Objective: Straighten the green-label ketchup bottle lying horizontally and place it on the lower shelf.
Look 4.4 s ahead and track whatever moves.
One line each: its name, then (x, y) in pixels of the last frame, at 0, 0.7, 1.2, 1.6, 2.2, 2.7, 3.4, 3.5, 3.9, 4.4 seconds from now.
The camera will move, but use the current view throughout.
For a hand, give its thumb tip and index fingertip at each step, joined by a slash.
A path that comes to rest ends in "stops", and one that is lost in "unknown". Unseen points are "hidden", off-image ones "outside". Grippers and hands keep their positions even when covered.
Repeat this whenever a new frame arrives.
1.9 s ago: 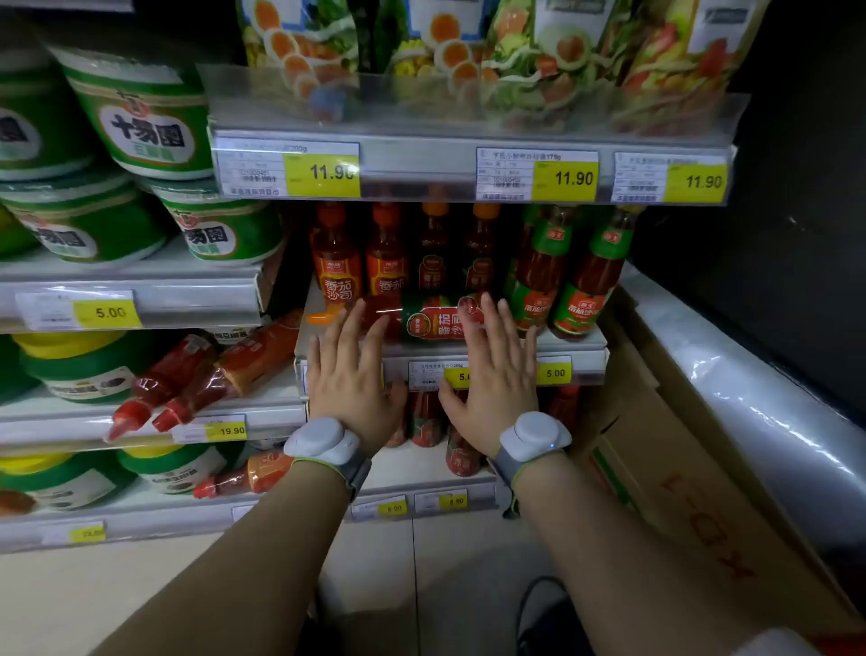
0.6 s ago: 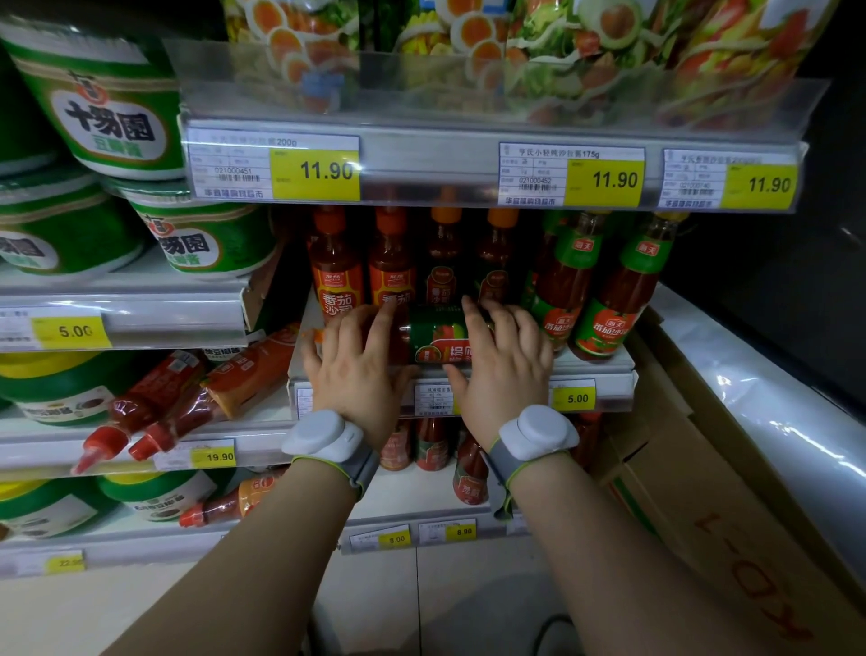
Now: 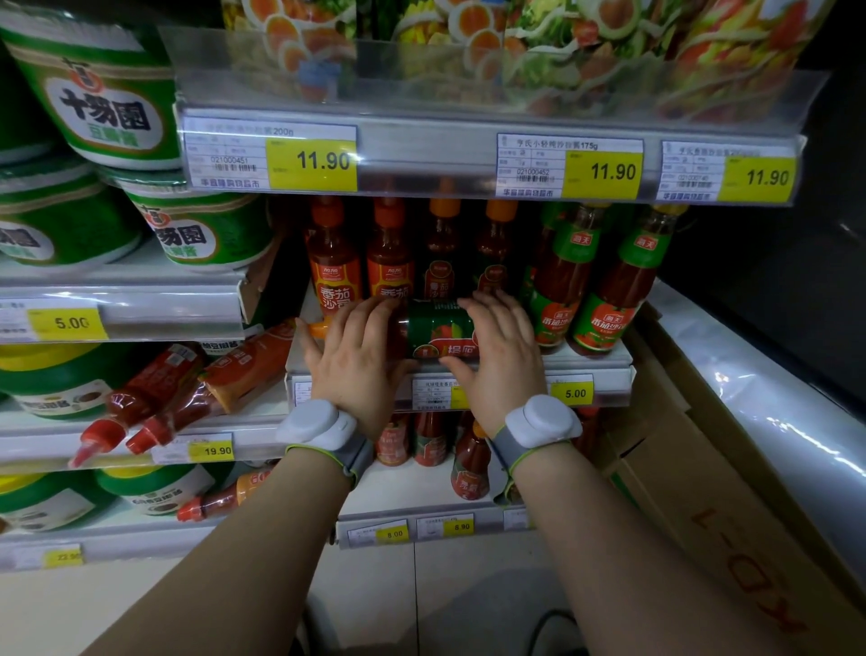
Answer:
green-label ketchup bottle with orange cap: (419, 331) (429, 344) (454, 386) (430, 418) (456, 463) (445, 474) (431, 463) (429, 462) (432, 463) (438, 462)
left hand: (411, 357)/(386, 298) (410, 367)/(416, 307) (445, 407)/(408, 311) (421, 385)/(393, 346) (455, 423)/(440, 401) (453, 452)/(432, 432) (440, 446)/(417, 431) (438, 445)/(418, 433) (439, 447)/(422, 431) (451, 446)/(430, 422)
right hand: (446, 354)/(463, 300) (449, 382)/(491, 306) (448, 439)/(483, 389) (431, 474)/(450, 427) (444, 512)/(461, 455) (435, 517)/(462, 494) (424, 489)/(443, 495) (422, 488)/(440, 495) (444, 473)/(452, 482) (425, 488)/(442, 501)

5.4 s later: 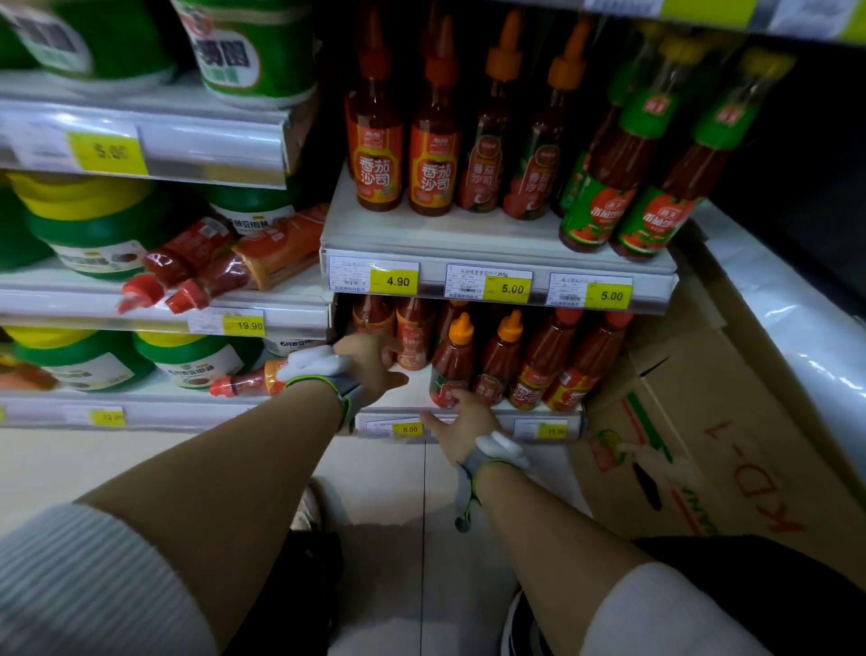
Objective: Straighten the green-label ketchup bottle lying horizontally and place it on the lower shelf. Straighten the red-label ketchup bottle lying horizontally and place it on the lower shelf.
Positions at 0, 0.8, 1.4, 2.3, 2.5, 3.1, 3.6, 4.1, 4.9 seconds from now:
red-label ketchup bottle with red cap: (264, 380) (264, 380) (306, 369) (299, 373) (298, 372) (315, 391) (339, 396) (350, 400) (382, 361)
left hand: (409, 375)/(398, 349) (319, 392)/(314, 361) (303, 387)/(298, 364) (283, 380)/(283, 358) (285, 376)/(286, 355) (300, 413)/(308, 370) (313, 406)/(333, 366) (365, 394)/(375, 371) (397, 369)/(339, 251)
right hand: (419, 408)/(451, 391) (349, 394)/(366, 352) (334, 387)/(337, 351) (335, 368)/(327, 339) (335, 364)/(329, 341) (349, 394)/(349, 364) (354, 427)/(377, 383) (343, 430)/(375, 394) (360, 394)/(388, 368)

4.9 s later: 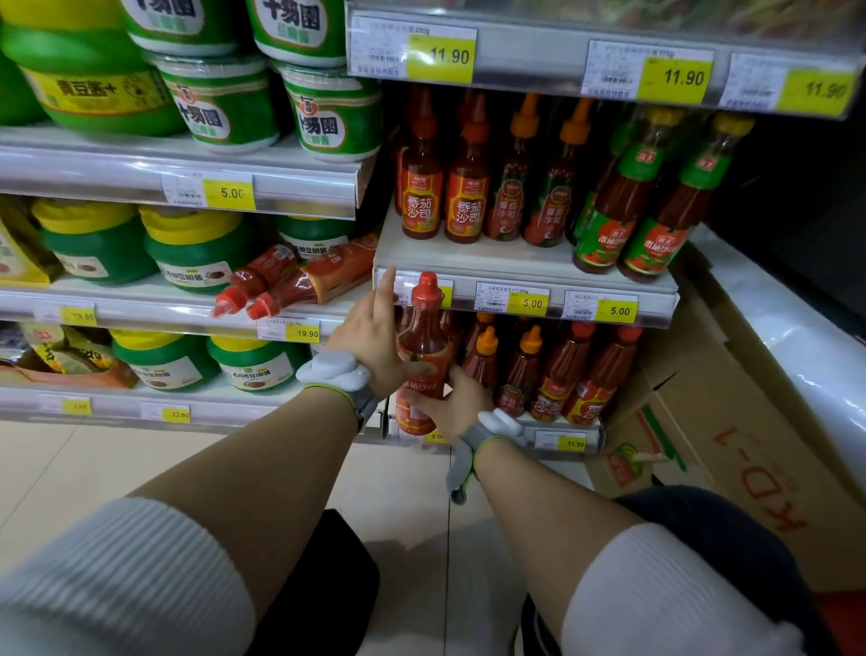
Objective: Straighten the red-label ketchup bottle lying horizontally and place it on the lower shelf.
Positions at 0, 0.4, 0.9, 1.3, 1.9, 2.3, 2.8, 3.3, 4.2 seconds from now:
red-label ketchup bottle with red cap: (422, 358) (418, 378) (429, 376) (435, 372) (443, 375) (442, 373) stops
left hand: (435, 366)/(391, 268) (440, 390)/(418, 351) (448, 392)/(431, 356) (453, 387)/(433, 357) (452, 384)/(438, 353) (452, 382)/(435, 354) (460, 375)/(440, 350) (456, 375)/(434, 344) (391, 368)/(384, 351)
right hand: (402, 389)/(424, 371) (404, 413)/(423, 388) (416, 405)/(441, 384) (424, 396)/(448, 391) (432, 396)/(455, 391) (434, 396)/(443, 404) (434, 388)/(449, 400) (425, 399)/(439, 405) (415, 385)/(431, 355)

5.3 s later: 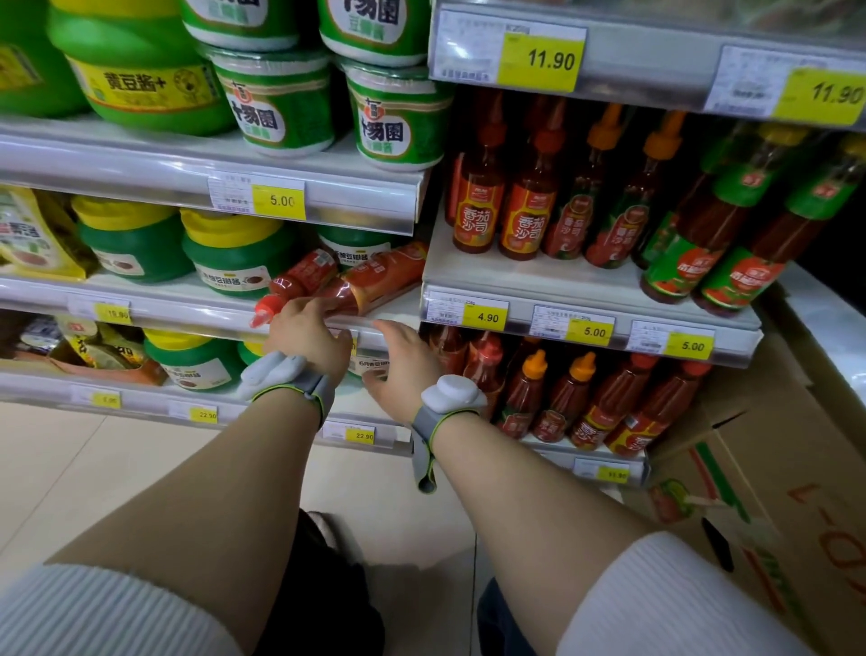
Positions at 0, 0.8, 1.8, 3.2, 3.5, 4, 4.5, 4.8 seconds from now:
red-label ketchup bottle with red cap: (369, 283) (366, 278) (359, 287) (335, 273) (350, 264) (409, 296) (442, 338) (456, 345)
left hand: (343, 328)/(331, 302) (332, 321)/(321, 281) (313, 319)/(327, 285) (297, 280)/(316, 247) (318, 273)/(320, 201) (418, 265)/(398, 227) (459, 289)/(438, 258) (467, 298)/(455, 263)
right hand: (367, 370)/(371, 321) (370, 334)/(356, 280) (378, 312)/(364, 269) (336, 299)/(354, 248) (342, 293)/(375, 244) (381, 318)/(405, 277) (410, 355)/(455, 313) (428, 369)/(457, 312)

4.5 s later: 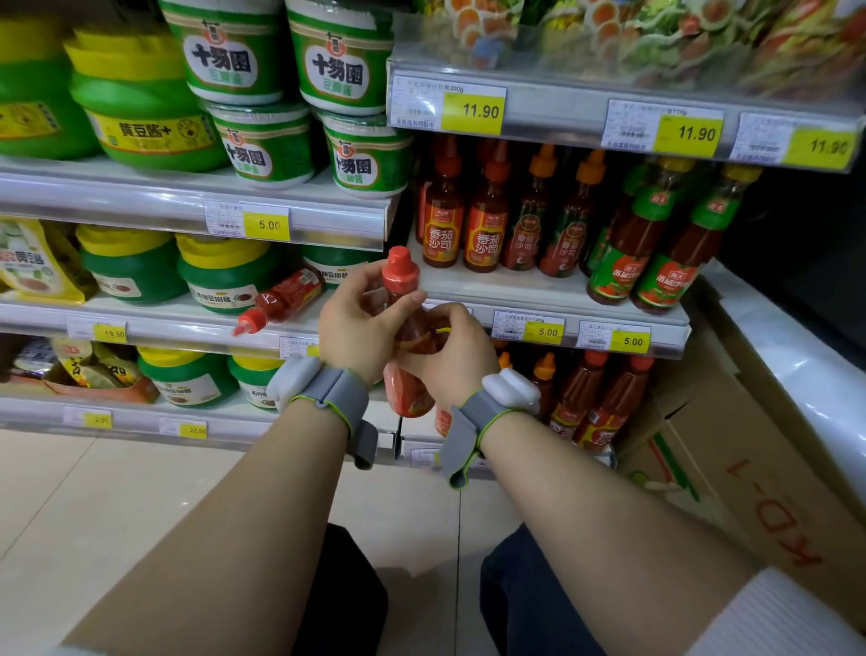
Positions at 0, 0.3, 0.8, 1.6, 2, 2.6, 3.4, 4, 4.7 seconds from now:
red-label ketchup bottle with red cap: (407, 334) (421, 342) (427, 359) (422, 371) (419, 388) stops
left hand: (420, 293)/(401, 267) (428, 300)/(417, 272) (436, 325)/(426, 290) (440, 345)/(424, 317) (434, 375)/(428, 339) (429, 382)/(422, 354) (428, 377)/(426, 353) (432, 358)/(420, 351) (424, 356)/(408, 350)
right hand: (381, 351)/(421, 316) (398, 364)/(424, 316) (417, 392)/(436, 339) (414, 396)/(437, 358) (412, 401)/(428, 366) (412, 398)/(425, 378) (417, 397)/(429, 381) (415, 416)/(440, 371) (423, 406)/(434, 364)

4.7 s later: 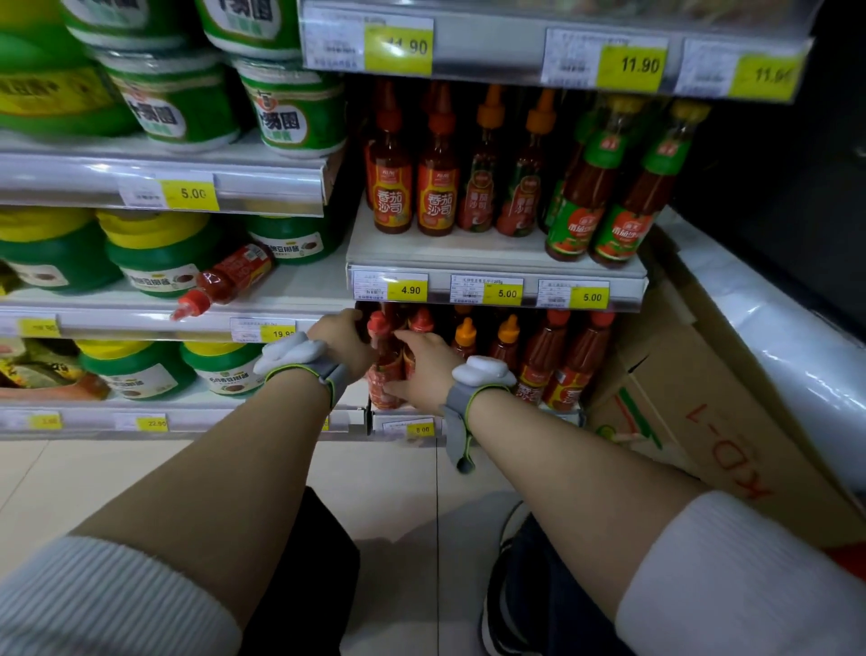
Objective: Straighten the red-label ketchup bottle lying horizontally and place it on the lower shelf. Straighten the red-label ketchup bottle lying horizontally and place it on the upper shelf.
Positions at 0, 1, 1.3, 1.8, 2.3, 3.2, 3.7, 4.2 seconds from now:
red-label ketchup bottle with red cap: (386, 363) (369, 329) stops
red-label ketchup bottle with clear-tipped nozzle: (227, 279) (227, 279) (226, 270) (224, 274) (219, 281) (231, 278) (249, 259) (289, 246)
left hand: (380, 327)/(364, 322) (240, 298)/(234, 282) (218, 295)/(214, 278) (211, 301)/(194, 275) (204, 305)/(197, 291) (235, 294)/(214, 278) (252, 258)/(236, 238) (299, 237)/(274, 213)
right hand: (382, 378)/(392, 335) (294, 338)/(302, 290) (281, 328)/(283, 284) (248, 313)/(250, 269) (232, 305)/(215, 257) (245, 297)/(233, 253) (256, 285)/(259, 247) (287, 277)/(291, 243)

